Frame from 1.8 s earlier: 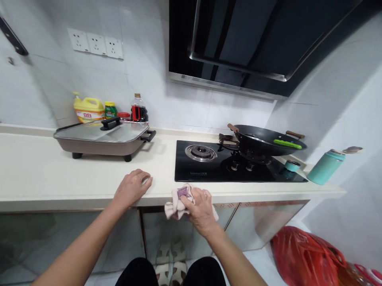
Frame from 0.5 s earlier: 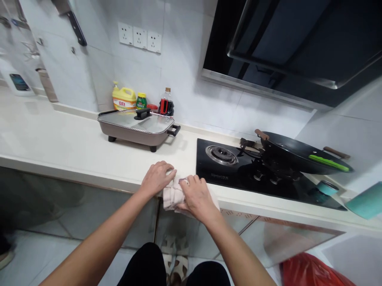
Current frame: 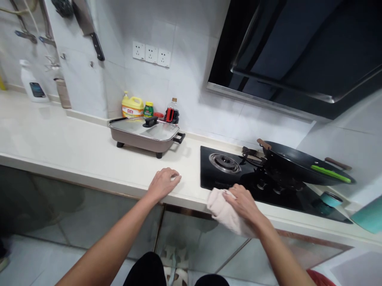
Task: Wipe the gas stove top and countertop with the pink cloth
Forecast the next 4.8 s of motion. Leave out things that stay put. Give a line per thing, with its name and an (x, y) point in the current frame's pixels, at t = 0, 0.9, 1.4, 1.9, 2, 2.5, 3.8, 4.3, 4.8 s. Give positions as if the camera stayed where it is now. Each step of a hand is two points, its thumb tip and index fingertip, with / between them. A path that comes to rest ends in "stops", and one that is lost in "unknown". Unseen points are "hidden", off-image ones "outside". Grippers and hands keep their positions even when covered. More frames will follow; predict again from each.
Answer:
pink cloth: (228, 211) (194, 190) (204, 192) (227, 200) (225, 202) (175, 195) (201, 197) (228, 205) (166, 193)
left hand: (179, 177)/(179, 178) (179, 175)/(179, 176) (196, 185)/(197, 174) (246, 224)/(240, 201) (238, 225)/(238, 203) (178, 210)/(185, 190) (203, 214)/(211, 192) (230, 211)/(240, 203) (160, 202)/(172, 192)
right hand: (225, 194)/(228, 200) (188, 169)/(192, 169) (244, 188)/(241, 187) (243, 191)/(240, 188) (242, 192)/(240, 188) (246, 192)/(245, 190) (254, 212)/(253, 204) (254, 215)/(253, 206) (253, 215)/(252, 206)

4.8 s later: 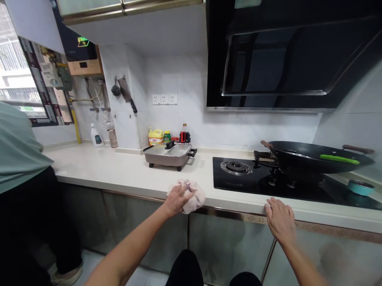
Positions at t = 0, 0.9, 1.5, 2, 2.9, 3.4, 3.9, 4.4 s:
pink cloth: (189, 195) (160, 190) (195, 173) (205, 160) (220, 183) (227, 190) (239, 193) (223, 181)
left hand: (185, 202)/(193, 194) (167, 193)/(168, 183) (204, 174)/(200, 165) (210, 156)/(210, 156) (227, 181)/(229, 180) (237, 192)/(238, 187) (249, 196)/(249, 190) (233, 181)/(231, 175)
right hand: (267, 207)/(267, 199) (273, 193)/(271, 199) (276, 193)/(276, 202) (279, 195)/(280, 202) (272, 191)/(273, 199) (275, 190)/(274, 198) (267, 202)/(268, 197) (266, 202)/(267, 197)

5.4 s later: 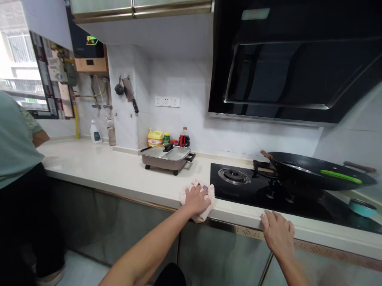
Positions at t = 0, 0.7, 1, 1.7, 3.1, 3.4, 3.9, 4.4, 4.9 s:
pink cloth: (199, 201) (148, 190) (149, 192) (234, 211) (287, 222) (311, 227) (208, 203) (207, 205) (289, 223)
left hand: (210, 200)/(208, 194) (155, 182)/(155, 182) (153, 187)/(152, 185) (254, 226)/(246, 206) (188, 188)/(186, 189) stops
right hand: (264, 219)/(266, 213) (267, 225)/(265, 214) (265, 221)/(267, 213) (268, 213)/(266, 209) (285, 213)/(288, 211) (301, 217)/(308, 215) (206, 216)/(205, 202) (210, 210)/(205, 206) (295, 235)/(291, 218)

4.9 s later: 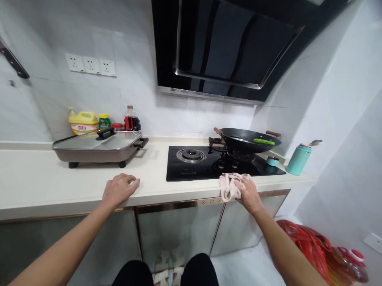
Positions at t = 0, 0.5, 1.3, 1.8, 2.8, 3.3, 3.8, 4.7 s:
pink cloth: (233, 187) (225, 186) (178, 179) (207, 162) (216, 177) (249, 176) (241, 165) (228, 161)
right hand: (237, 194)/(234, 183) (230, 198)/(225, 184) (172, 180)/(171, 170) (205, 157)/(206, 157) (214, 172)/(213, 171) (247, 171)/(247, 172) (233, 159)/(234, 160) (225, 159)/(221, 160)

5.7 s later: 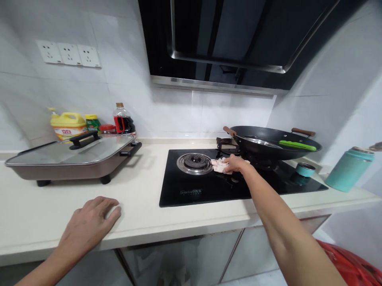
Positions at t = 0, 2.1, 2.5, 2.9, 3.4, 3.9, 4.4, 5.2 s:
pink cloth: hidden (269, 178) (233, 191) (176, 212) (180, 207) (217, 189) (218, 170) (182, 189)

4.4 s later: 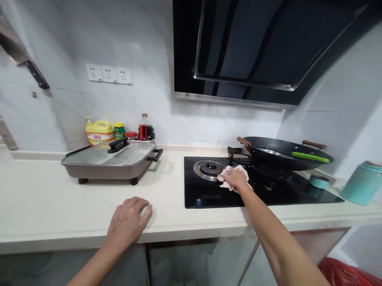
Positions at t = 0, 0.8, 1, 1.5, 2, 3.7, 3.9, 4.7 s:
pink cloth: (233, 178) (202, 193) (188, 207) (247, 205) (195, 214) (200, 207) (220, 199) (230, 204)
right hand: (223, 174)/(230, 170) (195, 195)/(196, 189) (183, 209)/(181, 204) (244, 202)/(243, 198) (187, 213)/(189, 209) (203, 188)/(197, 188) (227, 188)/(224, 187) (216, 201)/(218, 188)

